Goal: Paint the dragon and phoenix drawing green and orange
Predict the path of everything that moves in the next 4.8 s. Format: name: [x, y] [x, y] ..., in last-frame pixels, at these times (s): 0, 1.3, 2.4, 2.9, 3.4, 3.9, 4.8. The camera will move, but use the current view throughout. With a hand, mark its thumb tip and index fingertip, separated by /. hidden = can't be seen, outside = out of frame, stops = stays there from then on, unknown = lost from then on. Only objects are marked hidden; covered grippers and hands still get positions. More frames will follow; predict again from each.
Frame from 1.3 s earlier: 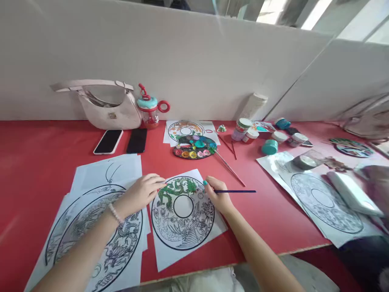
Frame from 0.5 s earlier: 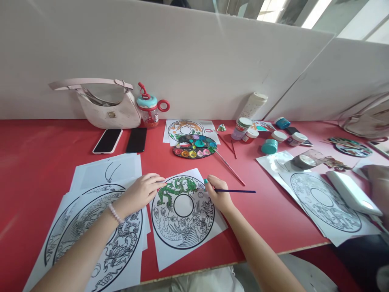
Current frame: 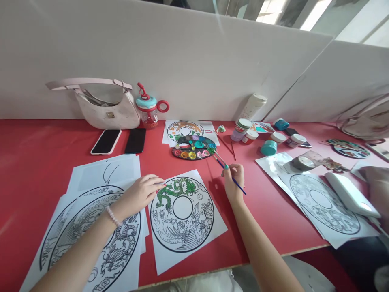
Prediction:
dark blue paintbrush: [230, 174] [228, 171] [227, 182] stops
right hand: [227, 167]/[225, 167] [227, 166]/[225, 170] [232, 167]/[229, 183] [232, 168]/[229, 184] [231, 168]/[228, 184] [232, 168]/[228, 184] [235, 168]/[229, 184]

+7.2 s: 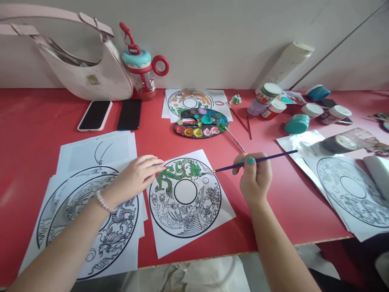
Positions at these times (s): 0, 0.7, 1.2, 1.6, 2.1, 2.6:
right hand: [248, 157]/[244, 164] [236, 162]/[234, 166] [236, 166]/[232, 175] [239, 166]/[234, 173] stops

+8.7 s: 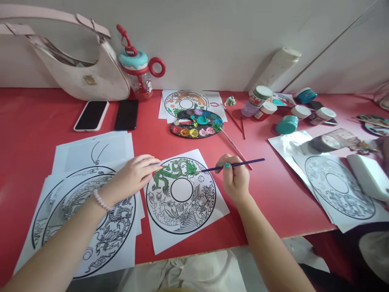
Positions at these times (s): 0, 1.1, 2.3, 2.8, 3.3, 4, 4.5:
dark blue paintbrush: [230, 166] [235, 148] [241, 159] [238, 160] [237, 161] [239, 162] [240, 162]
right hand: [226, 161]/[223, 167] [233, 149]/[228, 143] [244, 154]/[239, 159] [240, 155]/[237, 160] stops

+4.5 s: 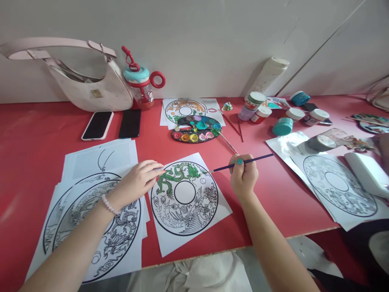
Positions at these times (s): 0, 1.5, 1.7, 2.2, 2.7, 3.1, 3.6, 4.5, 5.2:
dark blue paintbrush: [238, 164] [245, 165] [243, 165] [243, 165] [244, 166] [246, 166] [236, 167] [238, 139] [245, 165]
right hand: [237, 159]/[235, 164] [217, 160]/[228, 168] [217, 161]/[228, 169] [217, 161]/[228, 169] [218, 159]/[228, 169] [219, 159]/[228, 169] [216, 158]/[219, 160] [225, 126]/[223, 136] [217, 161]/[225, 169]

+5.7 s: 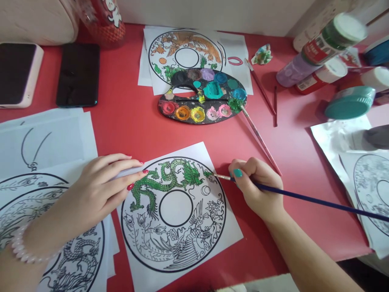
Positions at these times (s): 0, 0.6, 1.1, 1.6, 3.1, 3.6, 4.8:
dark blue paintbrush: [298, 196] [299, 197] [298, 195] [301, 196] [312, 199] [314, 198] [305, 189]
left hand: [128, 184]/[145, 175] [129, 184]/[146, 174] [129, 183]/[144, 175] [129, 183]/[145, 175] [188, 149]/[199, 156] stops
right hand: [235, 168]/[253, 184] [234, 167]/[252, 184] [233, 166]/[251, 184] [235, 166]/[252, 184] [230, 175]/[245, 185] [231, 171]/[246, 185] [232, 168]/[249, 183]

